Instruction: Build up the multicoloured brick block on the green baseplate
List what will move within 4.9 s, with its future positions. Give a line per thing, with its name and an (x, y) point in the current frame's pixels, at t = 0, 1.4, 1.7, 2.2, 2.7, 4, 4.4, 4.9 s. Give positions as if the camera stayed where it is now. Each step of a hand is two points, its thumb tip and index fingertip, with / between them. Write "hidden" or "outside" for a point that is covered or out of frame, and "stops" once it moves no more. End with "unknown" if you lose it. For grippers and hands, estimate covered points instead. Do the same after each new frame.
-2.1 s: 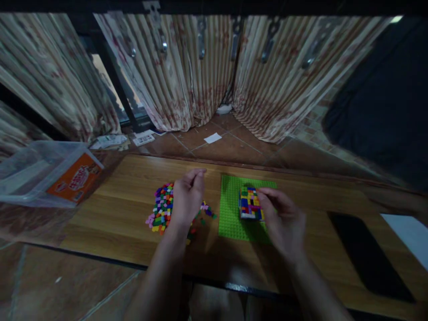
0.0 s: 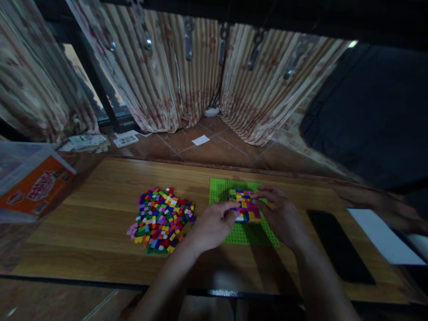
small green brick: (203, 220) (203, 220) (203, 220) (203, 221) (203, 222) (242, 201) (244, 197) hidden
left hand: (238, 213)/(244, 206) (249, 216)/(255, 213) (249, 216)/(255, 215) (236, 207)/(239, 200) (201, 186)/(205, 182) (239, 209)/(246, 205) (242, 211)/(249, 207) (241, 212)/(247, 207)
right hand: (255, 199)/(250, 200) (249, 201)/(251, 189) (248, 201)/(251, 189) (269, 188)/(270, 185) (209, 223)/(201, 222) (246, 201)/(243, 201) (249, 199)/(247, 196) (246, 199)/(247, 191)

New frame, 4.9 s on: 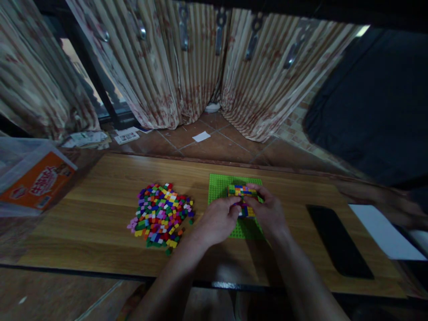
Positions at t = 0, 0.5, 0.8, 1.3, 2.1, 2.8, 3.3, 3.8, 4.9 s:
small green brick: (191, 221) (191, 221) (191, 221) (194, 217) (200, 210) (244, 199) (245, 199) hidden hidden
left hand: (239, 207)/(246, 202) (240, 206)/(247, 204) (239, 207)/(246, 205) (186, 177)/(193, 174) (188, 183)/(194, 179) (237, 205)/(246, 202) (242, 207)/(247, 203) (242, 207)/(247, 202) (243, 210)/(246, 205)
right hand: (244, 195)/(246, 186) (245, 194)/(244, 190) (247, 193)/(248, 187) (220, 206)/(216, 205) (204, 212)/(196, 210) (250, 201)/(245, 201) (253, 197)/(249, 197) (249, 196)/(253, 185) (249, 198)/(254, 182)

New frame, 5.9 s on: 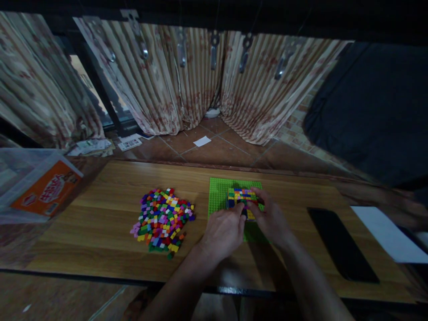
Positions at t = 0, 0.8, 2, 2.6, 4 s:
left hand: (244, 217)/(244, 207) (224, 203)/(228, 194) (175, 183)/(182, 180) (233, 211)/(241, 207) (240, 213)/(243, 207)
right hand: (250, 200)/(250, 189) (261, 189)/(261, 184) (190, 221)/(184, 224) (243, 203)/(241, 203) (246, 201)/(249, 188)

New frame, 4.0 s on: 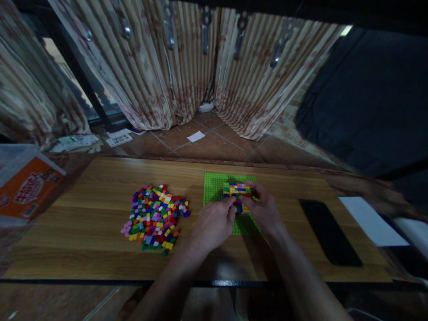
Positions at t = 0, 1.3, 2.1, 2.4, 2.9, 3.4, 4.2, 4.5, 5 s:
small dark blue brick: (187, 214) (187, 214) (185, 215) (228, 193) (231, 196) (234, 197) hidden hidden hidden
left hand: (235, 208)/(237, 201) (179, 178)/(184, 174) (178, 181)/(185, 178) (201, 189)/(209, 187) (229, 202)/(237, 197) (230, 202)/(236, 196) (232, 204)/(239, 200) (224, 198)/(230, 192) (169, 175)/(175, 172)
right hand: (240, 195)/(244, 183) (203, 213)/(196, 213) (190, 214)/(186, 217) (227, 193)/(226, 194) (235, 194)/(233, 194) (240, 193)/(239, 186) (239, 192)/(238, 187) (240, 189)/(240, 183) (188, 220)/(187, 218)

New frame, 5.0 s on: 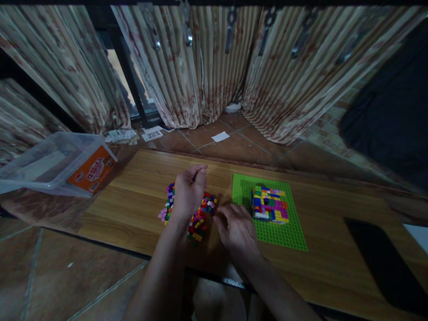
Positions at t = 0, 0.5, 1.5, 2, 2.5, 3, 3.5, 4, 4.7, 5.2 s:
small dark green brick: hidden (209, 209) (254, 195) (262, 199) (263, 199) hidden hidden hidden hidden hidden
left hand: (206, 170)/(209, 168) (208, 174)/(213, 172) (238, 192)/(242, 189) (258, 205)/(263, 200) (260, 208)/(264, 201) (260, 208)/(263, 200) (259, 208)/(263, 200) (259, 208)/(263, 204) (258, 207)/(262, 200) (211, 177)/(213, 171)
right hand: (217, 216)/(215, 214) (213, 213)/(208, 209) (260, 201)/(249, 196) (271, 199)/(263, 186) (271, 199)/(266, 186) (271, 196)/(271, 187) (270, 196)/(269, 187) (269, 196)/(266, 187) (281, 189)/(281, 185) (236, 210)/(228, 209)

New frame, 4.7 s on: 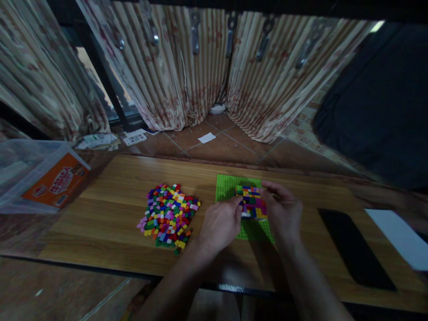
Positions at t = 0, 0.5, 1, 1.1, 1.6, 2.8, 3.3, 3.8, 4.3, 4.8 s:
small purple brick: hidden hidden (191, 210) (190, 210) (189, 217) (243, 196) (245, 202) (251, 199) (249, 200) (248, 201)
left hand: (239, 207)/(244, 200) (191, 181)/(194, 174) (180, 178)/(183, 172) (179, 179)/(183, 172) (180, 179)/(185, 172) (222, 198)/(230, 199) (238, 206)/(245, 201) (242, 208)/(249, 202) stops
right hand: (260, 188)/(260, 183) (217, 212)/(209, 213) (197, 218)/(189, 215) (195, 219)/(187, 215) (193, 220)/(189, 219) (244, 196)/(243, 196) (249, 201)/(247, 200) (254, 199)/(254, 199) stops

